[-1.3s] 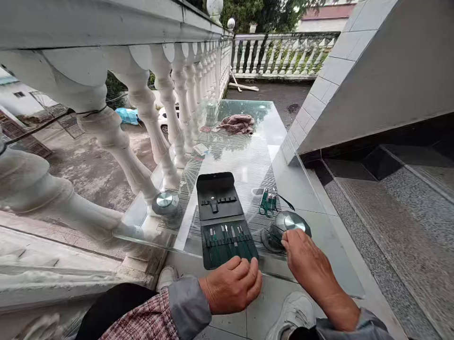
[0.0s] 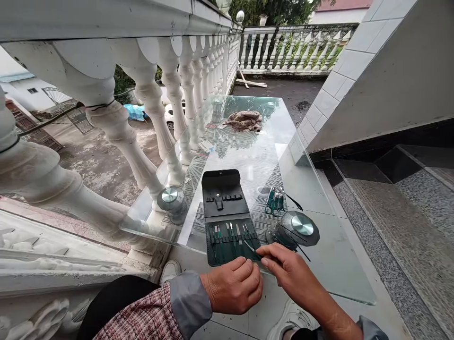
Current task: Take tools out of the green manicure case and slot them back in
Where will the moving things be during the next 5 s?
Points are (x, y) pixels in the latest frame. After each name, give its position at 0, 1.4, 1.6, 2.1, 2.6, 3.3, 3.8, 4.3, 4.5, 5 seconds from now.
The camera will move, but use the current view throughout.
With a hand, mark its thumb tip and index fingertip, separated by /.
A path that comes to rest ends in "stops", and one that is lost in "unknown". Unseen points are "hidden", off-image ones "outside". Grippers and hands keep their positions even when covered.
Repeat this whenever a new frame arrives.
slim green steel-tipped manicure tool: (252, 248) (251, 249) (249, 249) (248, 247) (246, 241) stops
green manicure tool with flat steel blade: hidden hidden hidden hidden hidden hidden hidden (282, 240) (280, 240) (281, 228)
left hand: (260, 294)/(263, 281) (257, 293)/(256, 282) (256, 293)/(255, 285) (256, 292)/(255, 285) (256, 293)/(255, 285) (258, 292)/(256, 283) stops
right hand: (265, 258)/(257, 258) (265, 267)/(260, 270) (257, 262)/(258, 269) (261, 262)/(261, 265) (256, 261)/(258, 264) (261, 250)/(265, 258) (288, 242)/(287, 245) (288, 243)/(289, 249) (289, 242)/(289, 248) (287, 237)/(286, 239)

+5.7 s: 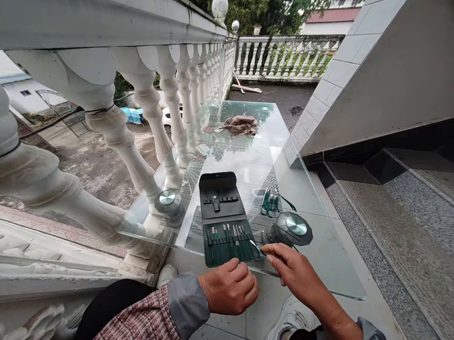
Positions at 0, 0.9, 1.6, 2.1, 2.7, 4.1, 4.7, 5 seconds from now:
right hand: (269, 254)/(259, 252) (265, 262)/(255, 251) (268, 259)/(267, 265) (267, 258)/(262, 256) (261, 252)/(257, 251) (269, 260)/(266, 262) (264, 253)/(262, 255) (261, 254)/(262, 258)

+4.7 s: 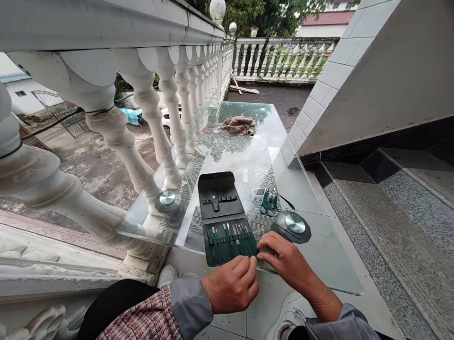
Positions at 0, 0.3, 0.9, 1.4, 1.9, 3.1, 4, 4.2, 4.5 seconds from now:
left hand: (255, 286)/(257, 276) (256, 285)/(258, 274) (255, 283)/(256, 275) (256, 284)/(256, 274) (255, 282)/(255, 275) (265, 301)/(262, 292) (251, 291)/(250, 282) stops
right hand: (264, 251)/(262, 253) (261, 252)/(262, 256) (256, 243)/(259, 250) (261, 235)/(262, 243) (257, 244)/(258, 248) (255, 245)/(248, 249) (244, 248)/(234, 243) (245, 251)/(228, 244) (246, 249)/(237, 239)

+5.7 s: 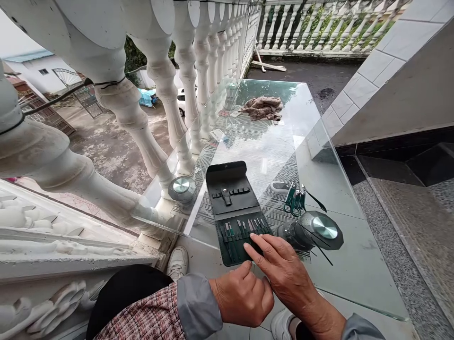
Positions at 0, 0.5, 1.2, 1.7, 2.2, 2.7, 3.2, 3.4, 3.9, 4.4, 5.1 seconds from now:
thin green manicure pick: (325, 255) (325, 255) (325, 255) (319, 245) (314, 235) (301, 231) (259, 245) stops
left hand: (268, 297)/(264, 288) (273, 309)/(272, 298) (271, 313)/(273, 301) (272, 317)/(275, 303) (275, 315)/(280, 302) (271, 296)/(272, 283) (258, 277)/(259, 265) (259, 276)/(260, 265) (259, 277)/(260, 265) (258, 278)/(260, 265) (259, 278)/(257, 269)
right hand: (263, 259)/(244, 247) (266, 257)/(258, 250) (272, 253)/(266, 248) (303, 233)/(303, 232) (321, 242)/(324, 251) (305, 241)/(305, 245) (270, 254)/(264, 252) (270, 254)/(263, 253) (267, 255)/(258, 254) (267, 257)/(260, 248) (265, 258)/(268, 266)

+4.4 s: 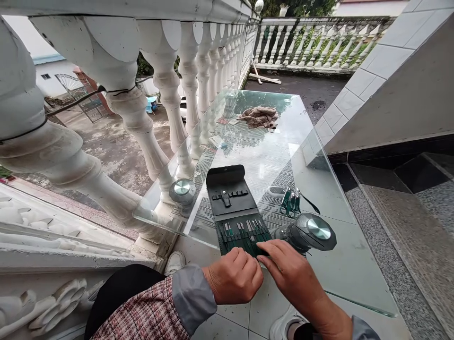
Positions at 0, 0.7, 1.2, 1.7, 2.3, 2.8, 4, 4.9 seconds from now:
thin green manicure pick: hidden hidden hidden hidden (299, 243) (263, 244) (247, 249) (249, 252)
left hand: (256, 274)/(258, 263) (257, 275)/(255, 267) (257, 275)/(258, 265) (256, 275)/(257, 265) (260, 279)/(260, 267) (257, 279)/(257, 268) (257, 280)/(257, 271) (254, 282)/(253, 274)
right hand: (264, 255)/(258, 246) (263, 256)/(266, 263) (263, 252)/(268, 260) (270, 248)/(273, 255) (301, 245)/(303, 252) (271, 250)/(265, 248) (257, 255)/(249, 257) (260, 264)/(254, 260)

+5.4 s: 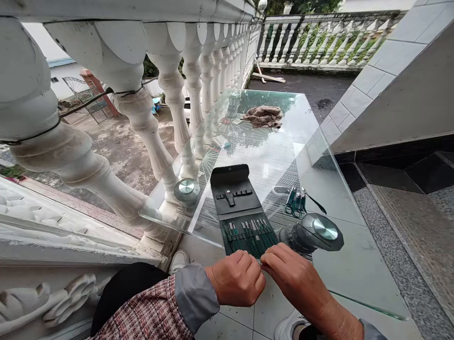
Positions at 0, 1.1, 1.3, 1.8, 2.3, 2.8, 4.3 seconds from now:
thin green manicure pick: (255, 250) (252, 246) (252, 245) (251, 244) (252, 240) (252, 240) hidden
slender steel-tipped manicure tool: hidden hidden hidden hidden hidden (316, 238) (250, 245)
left hand: (260, 279)/(256, 273) (265, 290)/(256, 289) (266, 306)/(252, 307) (261, 287)/(252, 288) stops
right hand: (269, 259)/(269, 272) (260, 253)/(263, 265) (257, 256)/(263, 265) (257, 255)/(263, 265) (329, 232)/(327, 230) (319, 237)/(321, 244) (266, 258)/(254, 249)

